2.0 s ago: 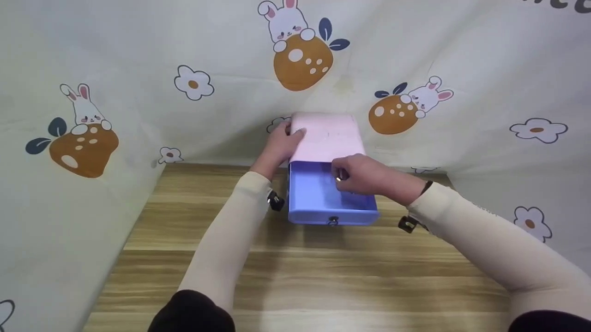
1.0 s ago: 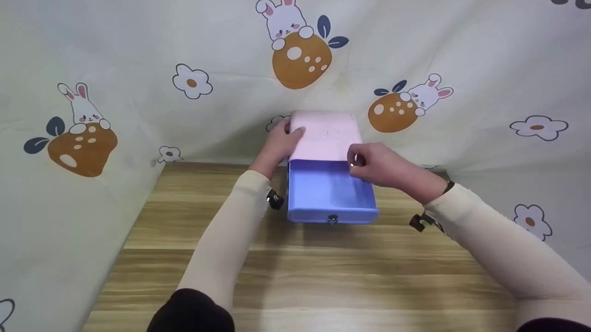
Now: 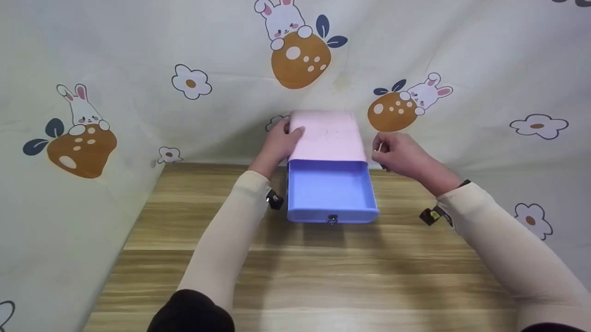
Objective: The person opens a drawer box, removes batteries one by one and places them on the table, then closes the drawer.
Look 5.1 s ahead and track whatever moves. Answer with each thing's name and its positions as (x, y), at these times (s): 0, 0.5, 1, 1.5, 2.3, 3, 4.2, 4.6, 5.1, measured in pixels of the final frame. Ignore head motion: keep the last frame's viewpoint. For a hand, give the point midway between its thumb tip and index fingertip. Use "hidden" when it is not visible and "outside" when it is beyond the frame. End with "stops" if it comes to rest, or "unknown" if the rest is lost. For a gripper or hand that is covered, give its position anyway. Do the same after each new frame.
black and gold battery: (380, 148) (385, 147) (387, 147) (386, 154) (384, 163) (384, 169) (376, 175) (375, 175) hidden
right hand: (373, 157) (377, 156) (379, 155) (376, 161) (377, 171) (376, 176) (373, 182) stops

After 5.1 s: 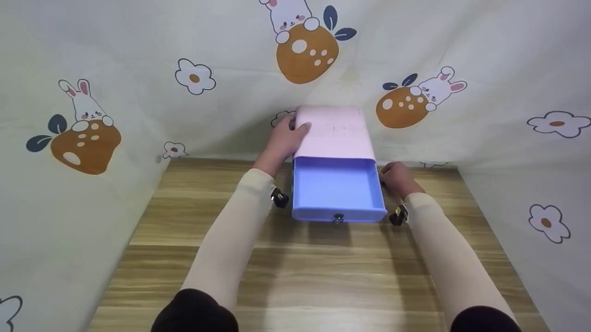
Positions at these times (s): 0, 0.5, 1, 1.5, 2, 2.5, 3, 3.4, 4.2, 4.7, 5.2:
right hand: (378, 181) (377, 180) (376, 180) (381, 181) (384, 174) (382, 173) (389, 175) (383, 187) (342, 235) (334, 235) (336, 236)

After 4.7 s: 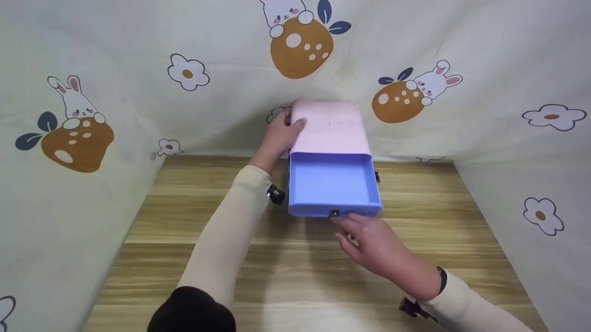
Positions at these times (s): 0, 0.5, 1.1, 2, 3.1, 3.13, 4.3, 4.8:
blue drawer: (333, 185) (333, 185) (334, 185) (333, 185) (334, 182) (334, 181) (333, 173) (332, 170)
right hand: (330, 231) (332, 231) (336, 229) (337, 229) (336, 224) (335, 223) (332, 201) (331, 194)

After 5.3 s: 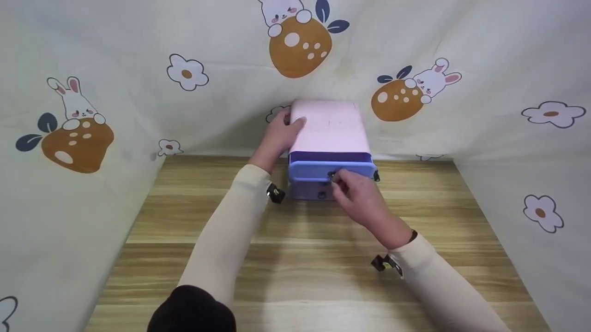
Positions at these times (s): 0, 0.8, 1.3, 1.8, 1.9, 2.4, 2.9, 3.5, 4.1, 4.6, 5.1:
right hand: (331, 188) (328, 180) (329, 178) (327, 177) (327, 177) (327, 174) (328, 175) (324, 195) (321, 194) (320, 197) (321, 191)

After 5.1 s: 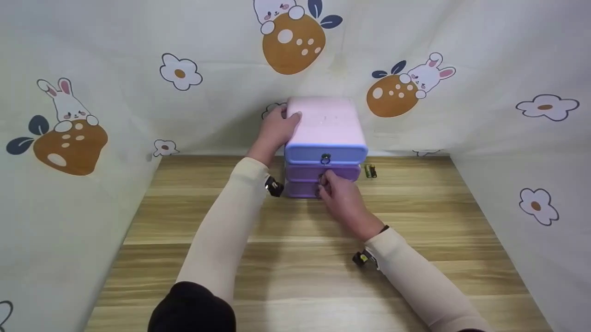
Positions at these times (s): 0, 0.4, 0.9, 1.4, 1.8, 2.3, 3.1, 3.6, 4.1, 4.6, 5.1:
purple drawer: (321, 173) (321, 174) (321, 176) (322, 179) (323, 181) (323, 182) (324, 185) stops
right hand: (318, 188) (318, 189) (318, 193) (318, 202) (319, 207) (320, 207) (322, 212) (322, 217) (322, 216) (322, 219) (322, 222)

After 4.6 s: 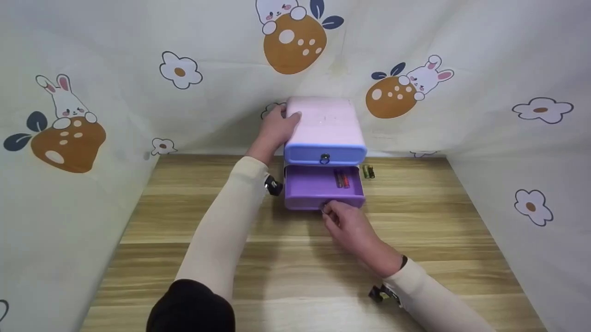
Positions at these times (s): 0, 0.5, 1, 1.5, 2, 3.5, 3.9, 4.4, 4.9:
right hand: (320, 219) (321, 222) (320, 225) (321, 226) (321, 229) (321, 237) stops

